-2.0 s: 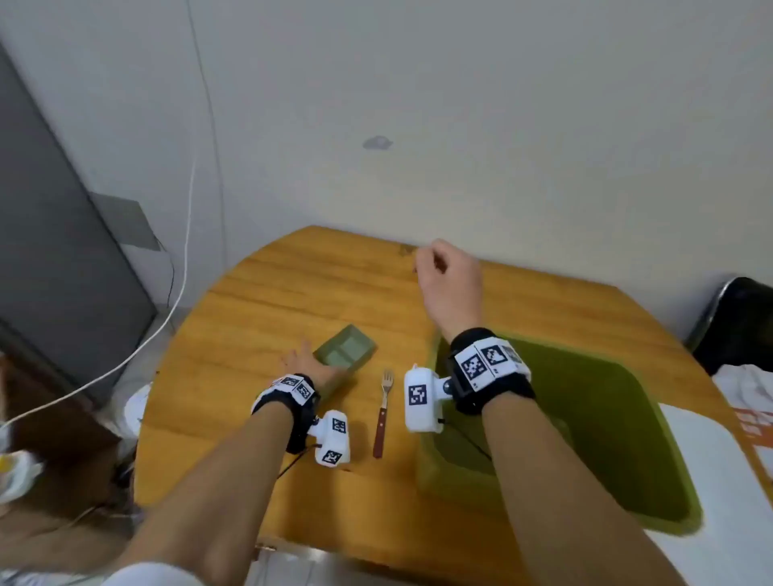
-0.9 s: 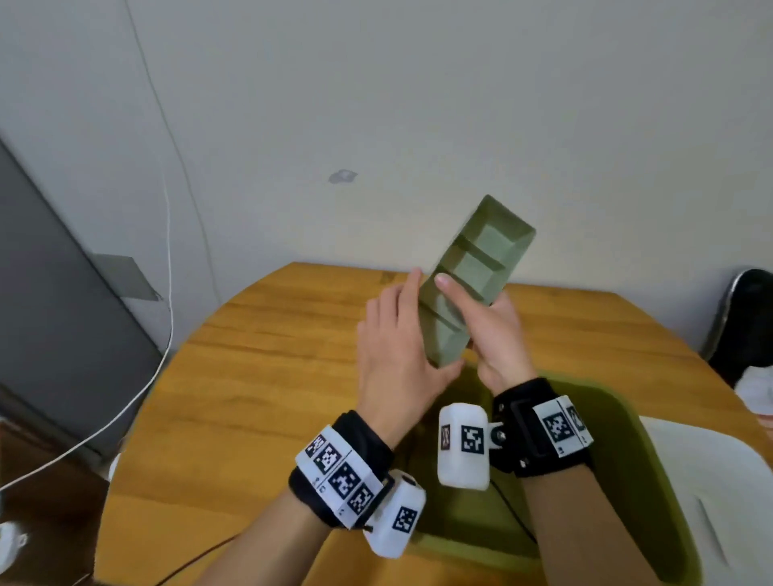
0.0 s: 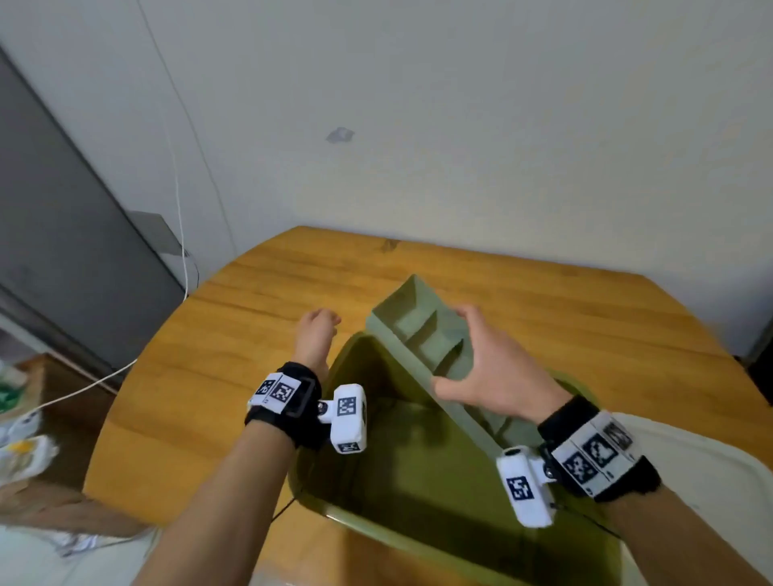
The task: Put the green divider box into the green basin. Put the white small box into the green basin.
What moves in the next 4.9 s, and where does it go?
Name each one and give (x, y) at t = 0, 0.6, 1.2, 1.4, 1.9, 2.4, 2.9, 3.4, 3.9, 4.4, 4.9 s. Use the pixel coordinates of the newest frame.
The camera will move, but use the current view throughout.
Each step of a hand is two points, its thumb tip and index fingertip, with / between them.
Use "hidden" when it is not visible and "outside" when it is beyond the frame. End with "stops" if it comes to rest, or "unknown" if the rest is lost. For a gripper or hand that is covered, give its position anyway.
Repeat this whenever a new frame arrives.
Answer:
green divider box: (449, 366) (435, 424) (442, 425) (435, 423) (444, 425) stops
small white box: (245, 453) (245, 453) (245, 453) (251, 454) (264, 458) (270, 374) (359, 321) (406, 450) (384, 453) (364, 455) (370, 452)
fork with wooden handle: (296, 431) (296, 431) (296, 431) (296, 431) (296, 431) (296, 431) (296, 431) (296, 431) (296, 431) (304, 423) (311, 414)
left hand: (334, 317)/(337, 316) (350, 335)/(361, 340) (350, 337)/(363, 347) (347, 338)/(359, 345) (282, 437)/(259, 429) (273, 355)/(273, 344) (349, 288)/(365, 294) (368, 327)/(365, 347) (363, 330)/(364, 337) (366, 330)/(374, 346) (317, 384)/(317, 396)
right hand: (428, 386)/(439, 309) (410, 446)/(405, 380) (411, 441)/(412, 382) (405, 438)/(419, 410) (368, 327)/(370, 333) (317, 330)/(325, 316) (347, 323)/(354, 310) (394, 471)/(413, 439) (370, 462)/(378, 456) (354, 456)/(368, 441) (403, 362)/(408, 377)

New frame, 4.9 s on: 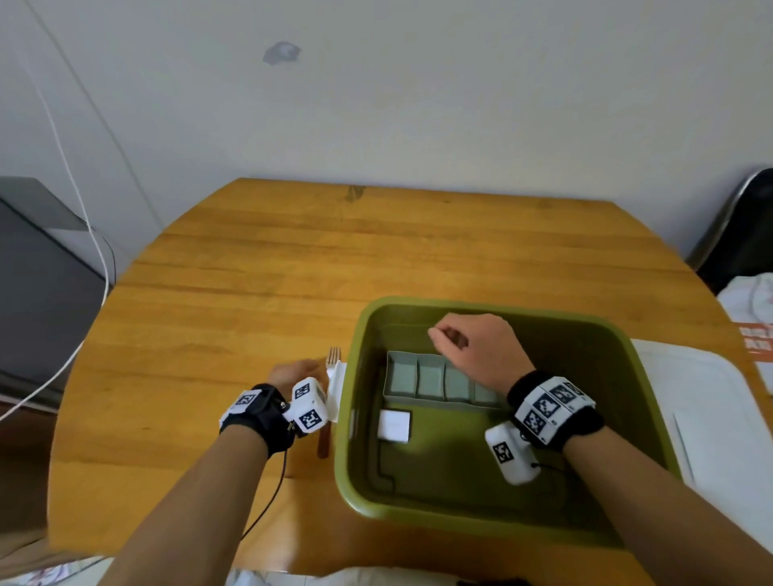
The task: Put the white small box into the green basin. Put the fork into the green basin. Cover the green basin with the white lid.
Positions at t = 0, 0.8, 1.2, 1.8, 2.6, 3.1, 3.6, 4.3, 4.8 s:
fork with wooden handle: (329, 404) (292, 366) (358, 302) (474, 362) (458, 465) (456, 468) (466, 472) stops
white plastic lid: (698, 441) (698, 441) (698, 441) (698, 441) (698, 441) (698, 441) (698, 441) (698, 441) (721, 469)
left hand: (319, 366)/(319, 378) (301, 365)/(297, 369) (365, 296)/(370, 299) (385, 296)/(388, 295) (375, 305)/(377, 303) (375, 306)/(373, 301) (463, 291)/(456, 284) (544, 308)/(542, 307) (543, 307)/(544, 306)
right hand: (432, 332)/(438, 346) (414, 315)/(417, 333) (375, 279)/(368, 281) (451, 351)/(451, 353) (453, 461)/(457, 462) (447, 460)/(456, 453) (493, 349)/(514, 361) (728, 321)/(722, 336) (687, 425)/(696, 436)

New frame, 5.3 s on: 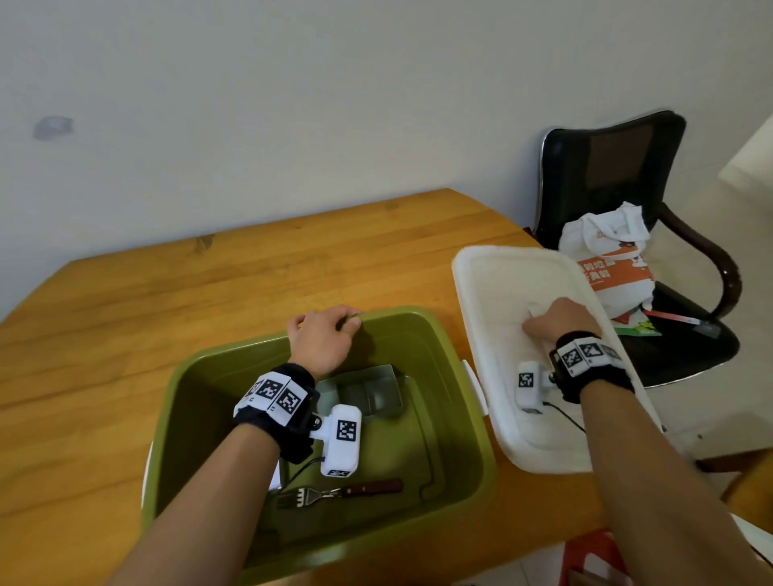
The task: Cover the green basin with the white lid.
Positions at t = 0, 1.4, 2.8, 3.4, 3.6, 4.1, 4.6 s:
white plastic lid: (550, 353) (290, 445) (293, 450) (297, 450) (293, 454) (301, 449) (300, 448)
left hand: (355, 313)/(362, 312) (182, 377)/(197, 374) (195, 408)/(172, 455) (193, 413)/(177, 440) stops
right hand: (526, 324)/(546, 326) (307, 423)/(296, 399) (362, 381)/(361, 357) (432, 365)/(452, 353) (438, 364)/(453, 369) (435, 366)/(461, 367) (434, 366)/(462, 363)

